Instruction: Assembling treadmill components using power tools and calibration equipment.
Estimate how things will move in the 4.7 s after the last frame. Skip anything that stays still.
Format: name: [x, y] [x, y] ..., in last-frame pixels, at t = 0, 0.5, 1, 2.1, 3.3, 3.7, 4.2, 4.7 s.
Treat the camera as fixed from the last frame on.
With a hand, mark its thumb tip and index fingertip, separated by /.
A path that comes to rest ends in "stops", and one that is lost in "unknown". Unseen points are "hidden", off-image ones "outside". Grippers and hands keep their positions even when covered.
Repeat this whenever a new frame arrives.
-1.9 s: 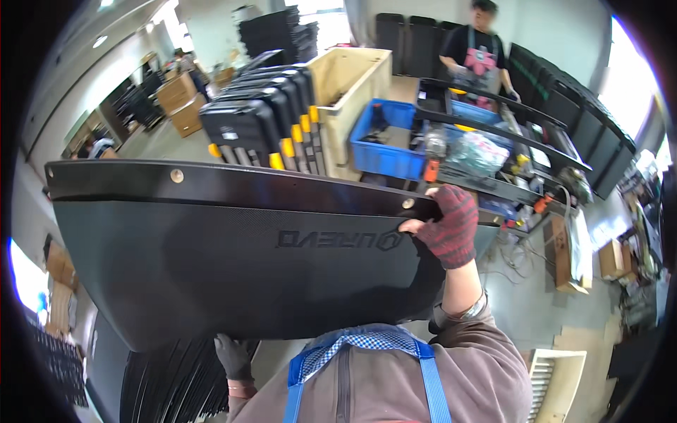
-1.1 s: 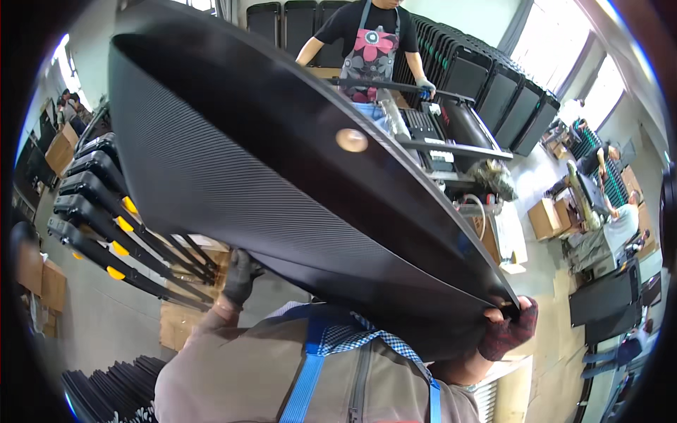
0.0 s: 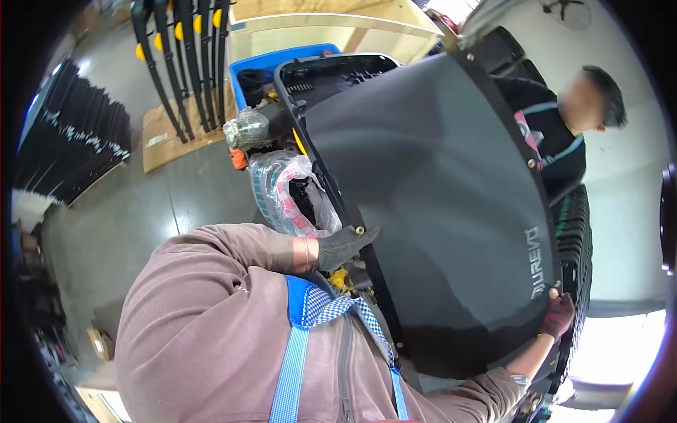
black treadmill deck with UREVO belt: [444, 217] [407, 202] [417, 212] stops
orange pneumatic screwdriver: hidden hidden hidden [328, 337] [330, 345] [323, 366] outside outside
left hand: [380, 228]/[375, 238] [359, 233]/[340, 241] [298, 212]/[296, 210] [302, 219]/[304, 218] [314, 208]/[310, 202] [310, 207]/[309, 201] [305, 204]/[303, 195] [322, 183]/[331, 193]
right hand: [552, 290]/[556, 295] [511, 239]/[509, 244] [454, 249]/[459, 248] [321, 343]/[324, 344] [330, 339]/[333, 336] [330, 374]/[331, 362] outside outside

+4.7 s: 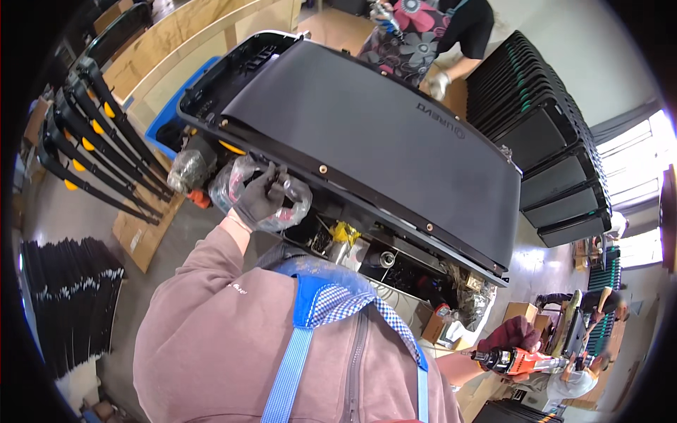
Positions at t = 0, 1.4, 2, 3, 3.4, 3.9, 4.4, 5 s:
orange pneumatic screwdriver: [520, 362] [519, 326] [520, 325] [515, 328] [522, 294] [534, 249] [529, 254] [530, 261]
small black screw: hidden [462, 286] [463, 285] [488, 284] [493, 275] [497, 266] [496, 267] hidden
left hand: [270, 167]/[282, 170] [453, 269]/[469, 264] [458, 267]/[470, 263] [484, 272]/[483, 275] [495, 261]/[497, 264] [450, 264]/[447, 274] [410, 242]/[416, 251] [402, 248]/[407, 256]
right hand: [523, 375]/[527, 353] [523, 337]/[544, 323] [522, 337]/[544, 324] [509, 327]/[533, 326] [520, 284]/[538, 288] [526, 243]/[536, 235] [521, 250]/[530, 242] [523, 252]/[533, 243]

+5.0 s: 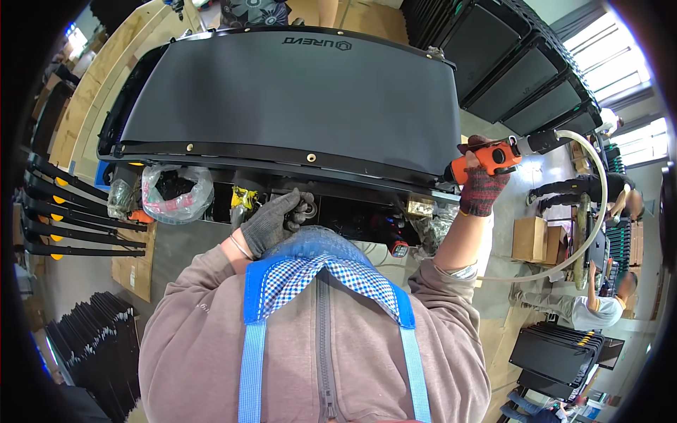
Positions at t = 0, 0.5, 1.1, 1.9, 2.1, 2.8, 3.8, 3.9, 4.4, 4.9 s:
orange pneumatic screwdriver: [487, 162] [483, 183] [398, 205] [337, 114] [324, 106] [322, 112] [250, 184] [235, 187] [175, 196] [184, 134]
small black screw: hidden [297, 195] [312, 198] [300, 158] [303, 158] [299, 159] hidden hidden hidden hidden
small black screw: hidden hidden hidden hidden hidden hidden [231, 196] [224, 200] [205, 193] [183, 155]
left hand: [296, 191]/[309, 199] [287, 192]/[300, 194] [307, 192]/[317, 189] [302, 183]/[312, 181] [278, 185]/[286, 183] [256, 194]/[264, 190] [220, 195]/[232, 195] [212, 195]/[225, 195] [193, 188]/[208, 186] [192, 152]/[201, 145]
right hand: [471, 151]/[482, 136] [469, 174]/[501, 153] [385, 217]/[423, 174] [305, 125]/[321, 91] [297, 126]/[304, 93] [295, 126]/[302, 99] [246, 195]/[268, 139] [228, 202]/[252, 148] [167, 209]/[185, 168] [175, 140]/[181, 109]

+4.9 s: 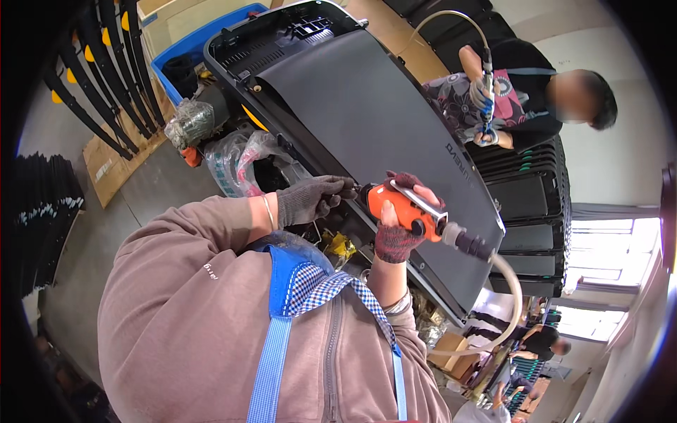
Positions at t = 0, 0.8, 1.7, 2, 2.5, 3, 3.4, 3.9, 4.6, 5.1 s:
orange pneumatic screwdriver: [405, 210] [400, 164] [401, 164] [384, 203] [339, 208] [274, 107] [288, 56] [273, 36] [270, 31] [275, 88]
small black screw: hidden hidden hidden [290, 191] [281, 192] [245, 112] [242, 86] [244, 77] [245, 72] hidden
left hand: [342, 180]/[351, 181] [276, 177]/[283, 177] [282, 177]/[290, 183] [281, 177]/[291, 183] [275, 183]/[284, 183] [253, 116]/[260, 108] [269, 138]/[279, 135] [286, 198]/[290, 192] [283, 185]/[290, 183] [281, 187]/[293, 178]
right hand: [386, 198]/[420, 188] [378, 156]/[399, 141] [382, 161]/[405, 141] [373, 204]/[413, 185] [331, 210]/[373, 190] [263, 114]/[304, 85] [276, 55]/[299, 35] [264, 41]/[277, 22] [265, 36]/[274, 18] [282, 122]/[320, 88]

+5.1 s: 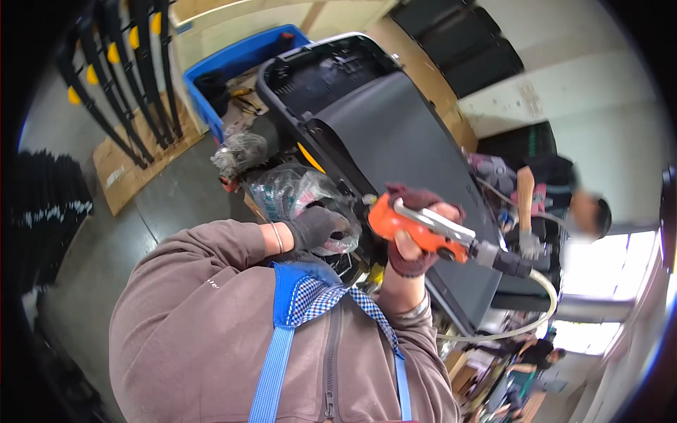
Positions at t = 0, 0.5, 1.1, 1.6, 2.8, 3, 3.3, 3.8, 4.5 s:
orange pneumatic screwdriver: [418, 229] [416, 342] [379, 325] stops
left hand: [339, 241]/[348, 232] [393, 250]/[410, 244] [385, 241]/[419, 242] [393, 235]/[420, 240] [305, 318]/[311, 312] [280, 299]/[286, 292] [319, 324]/[322, 317] [350, 375]/[350, 369] [382, 351]/[383, 346]
right hand: [399, 236]/[429, 208] [416, 335]/[422, 334] [371, 318]/[376, 323] [359, 320]/[366, 327] [238, 411]/[237, 411] [241, 417]/[240, 416] outside/[245, 421] [242, 417]/[236, 414] [215, 419]/[205, 414]

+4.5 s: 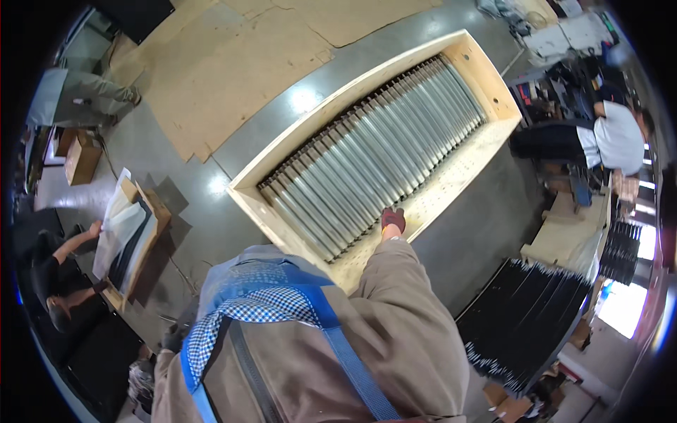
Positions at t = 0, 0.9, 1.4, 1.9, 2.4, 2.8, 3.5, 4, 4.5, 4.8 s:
silver metal roller: [365, 169] [348, 167] [312, 179] [327, 106] [49, 213] [38, 294] [78, 371] [128, 399] [138, 403] [138, 402]
left hand: [179, 326]/[177, 322] [172, 334]/[170, 332] [185, 306]/[182, 303] [162, 340]/[157, 350] [146, 364]/[148, 372] [148, 370]/[149, 381] [150, 398]/[159, 411] [146, 407]/[156, 414] [159, 417]/[164, 416] [159, 418]/[165, 417]
right hand: [384, 209]/[395, 211] [378, 210]/[388, 209] [302, 216]/[301, 218] [295, 163]/[297, 155] [59, 213]/[54, 202] [63, 314]/[58, 308] [93, 355]/[91, 357] [103, 377]/[103, 382] [111, 389]/[113, 393] [112, 389]/[114, 394]

